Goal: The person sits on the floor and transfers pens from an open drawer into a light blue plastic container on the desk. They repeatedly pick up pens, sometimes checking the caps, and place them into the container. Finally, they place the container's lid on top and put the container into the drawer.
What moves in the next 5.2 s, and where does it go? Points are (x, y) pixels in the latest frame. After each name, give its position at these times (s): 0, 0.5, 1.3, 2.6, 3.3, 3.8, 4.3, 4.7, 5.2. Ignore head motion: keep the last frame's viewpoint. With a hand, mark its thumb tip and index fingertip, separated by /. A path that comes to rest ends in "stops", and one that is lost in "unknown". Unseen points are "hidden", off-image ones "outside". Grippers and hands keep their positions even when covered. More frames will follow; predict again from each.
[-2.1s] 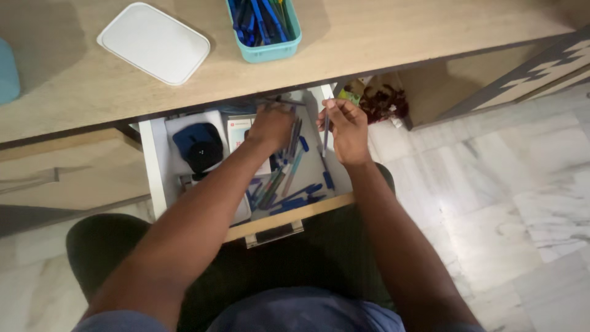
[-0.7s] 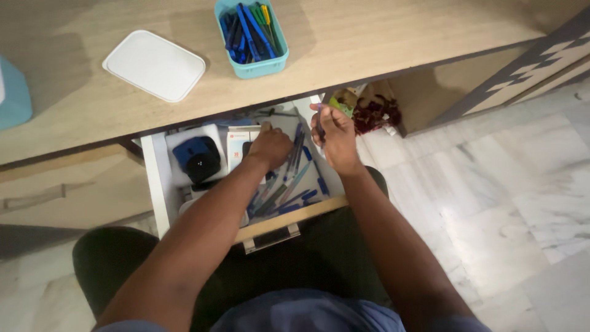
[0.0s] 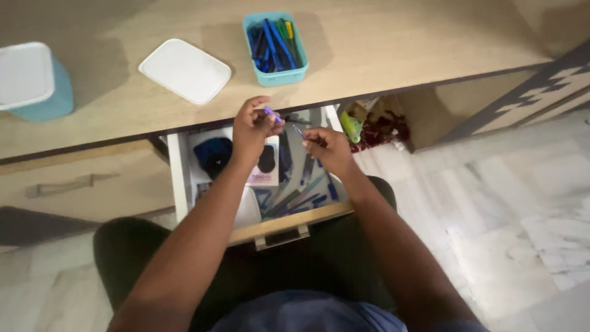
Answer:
purple pen: (305, 137) (295, 135) (300, 137) (266, 51) stops
purple pen cap: (273, 114) (279, 123) (293, 131) (269, 63) stops
left hand: (273, 116)/(269, 102) (282, 123)/(281, 116) (293, 133)/(294, 120) (281, 86)/(280, 80) (277, 144)/(279, 142) (281, 158)/(280, 154) (296, 156)/(298, 149) (309, 171)/(323, 170) (319, 181)/(327, 179)
right hand: (304, 144)/(302, 135) (300, 145)/(298, 136) (304, 141)/(302, 134) (315, 127)/(314, 116) (329, 125)/(327, 116) (328, 126)/(326, 116) (328, 123)/(326, 116) (335, 122)/(336, 114) (334, 122)/(333, 115)

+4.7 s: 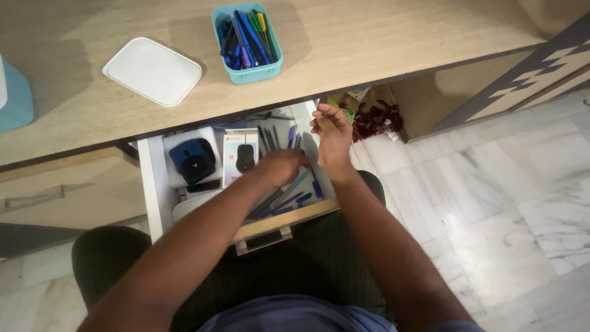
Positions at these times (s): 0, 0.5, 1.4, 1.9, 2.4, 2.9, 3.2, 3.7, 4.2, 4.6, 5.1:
purple pen: hidden (297, 161) (277, 110) (285, 104) (278, 113) (272, 117) (269, 117) (268, 118) (276, 117) (235, 58) (241, 36)
purple pen cap: hidden hidden (271, 124) (243, 97) (241, 98) (238, 102) (242, 106) (245, 107) (257, 109) (215, 74) (234, 64)
left hand: (295, 169)/(310, 167) (306, 178)/(315, 175) (289, 127)/(288, 124) (250, 99)/(247, 89) (245, 97)/(246, 92) (248, 105)/(248, 102) (252, 107)/(252, 108) (255, 107)/(255, 110) (267, 108)/(268, 109) (226, 77)/(222, 68) (254, 58)/(251, 42)
right hand: (320, 117)/(320, 108) (319, 117)/(318, 110) (292, 126)/(286, 120) (295, 123)/(296, 119) (291, 128)/(293, 123) (289, 130)/(289, 124) (288, 131)/(286, 125) (288, 132)/(288, 127) (294, 127)/(295, 128) (297, 118)/(297, 109) (298, 118)/(296, 115)

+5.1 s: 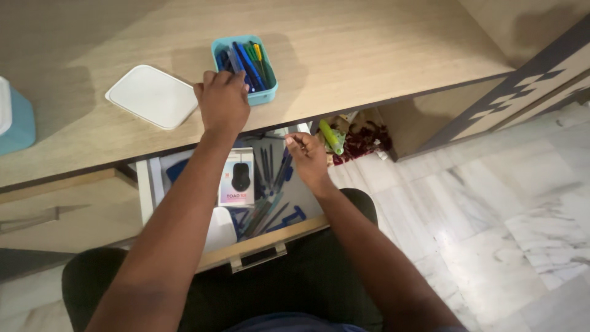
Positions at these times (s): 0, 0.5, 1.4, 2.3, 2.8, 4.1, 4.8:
purple pen cap: (229, 90) (243, 82) stops
left hand: (247, 86)/(244, 72) (260, 119)/(265, 113) (277, 184)/(276, 173) (275, 156)/(276, 158) (274, 164)/(276, 168) (272, 156)/(273, 156) (279, 156)/(277, 152)
right hand: (288, 140)/(286, 137) (292, 140)/(290, 137) (297, 138)/(293, 135) (297, 137)/(294, 134) (295, 139)/(292, 136) (279, 187)/(278, 186) (294, 144)/(290, 139)

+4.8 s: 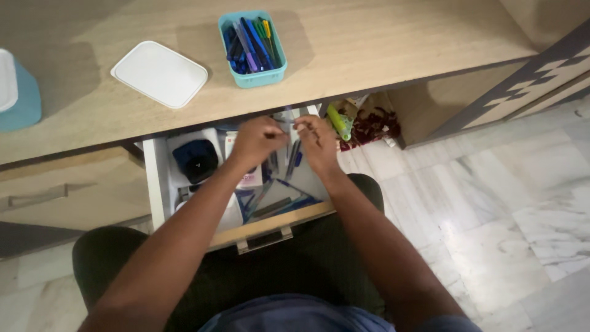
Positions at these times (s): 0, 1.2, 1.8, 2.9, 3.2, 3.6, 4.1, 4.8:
purple pen: (291, 132) (262, 118) (262, 123) (256, 100) (236, 28) (239, 28) (246, 33) (258, 40)
purple pen cap: hidden (235, 107) (234, 117) (230, 101) hidden hidden hidden (263, 55)
left hand: (286, 142)/(284, 137) (236, 109)/(237, 104) (236, 118)/(239, 113) (241, 102)/(238, 94) (222, 50)/(228, 34) (246, 50)/(246, 48) (277, 75)/(279, 71) (300, 169)/(298, 159)
right hand: (301, 128)/(297, 123) (285, 133)/(285, 126) (285, 133)/(286, 126) (287, 125)/(294, 104) (292, 120)/(296, 110) (295, 119)/(297, 113) (304, 116)/(303, 112) (316, 115)/(312, 113)

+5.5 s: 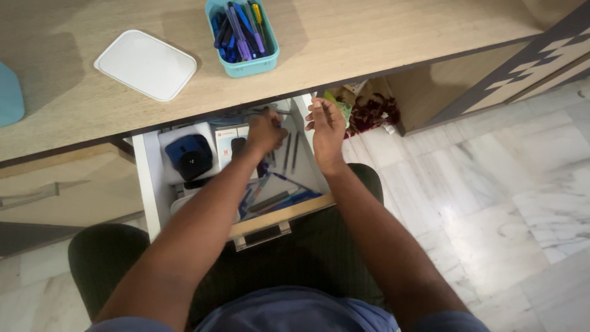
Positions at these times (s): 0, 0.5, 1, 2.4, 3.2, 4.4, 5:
blue ballpoint pen: hidden hidden (284, 123) (268, 120) (268, 123) (224, 17) (235, 26)
blue pen cap: hidden hidden hidden (242, 111) (253, 116) (214, 27) (236, 43)
left hand: (286, 132)/(282, 124) (297, 165)/(292, 162) (283, 144)/(280, 145) (243, 111)/(243, 103) (251, 115)/(254, 107) (223, 19)/(211, 22) (247, 42)/(240, 39)
right hand: (317, 105)/(311, 103) (317, 106)/(311, 103) (303, 109)/(299, 104) (281, 124)/(281, 131) (281, 122)/(279, 135) (297, 110)/(291, 108) (296, 108)/(288, 110)

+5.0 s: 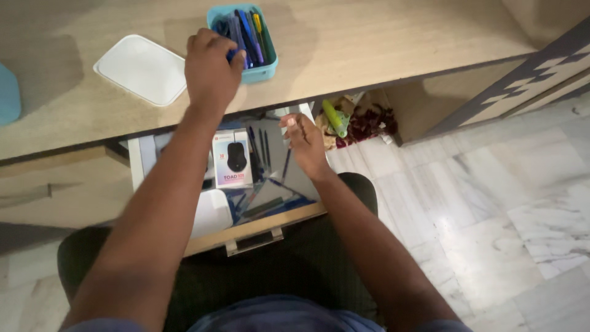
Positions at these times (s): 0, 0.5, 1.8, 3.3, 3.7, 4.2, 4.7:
blue ballpoint pen: hidden hidden (278, 112) (288, 121) (291, 118) (272, 134) (259, 142)
left hand: (243, 55)/(237, 51) (266, 162)/(270, 159) (263, 142)/(262, 138) (245, 204)/(248, 202) (252, 204)/(250, 203) (228, 133)/(231, 123) (228, 137)/(233, 132)
right hand: (290, 121)/(283, 122) (290, 139)/(281, 126) (292, 123)/(298, 106) (288, 124)/(285, 125) (293, 122)/(288, 122) (281, 136)/(273, 141) (276, 143)/(270, 148)

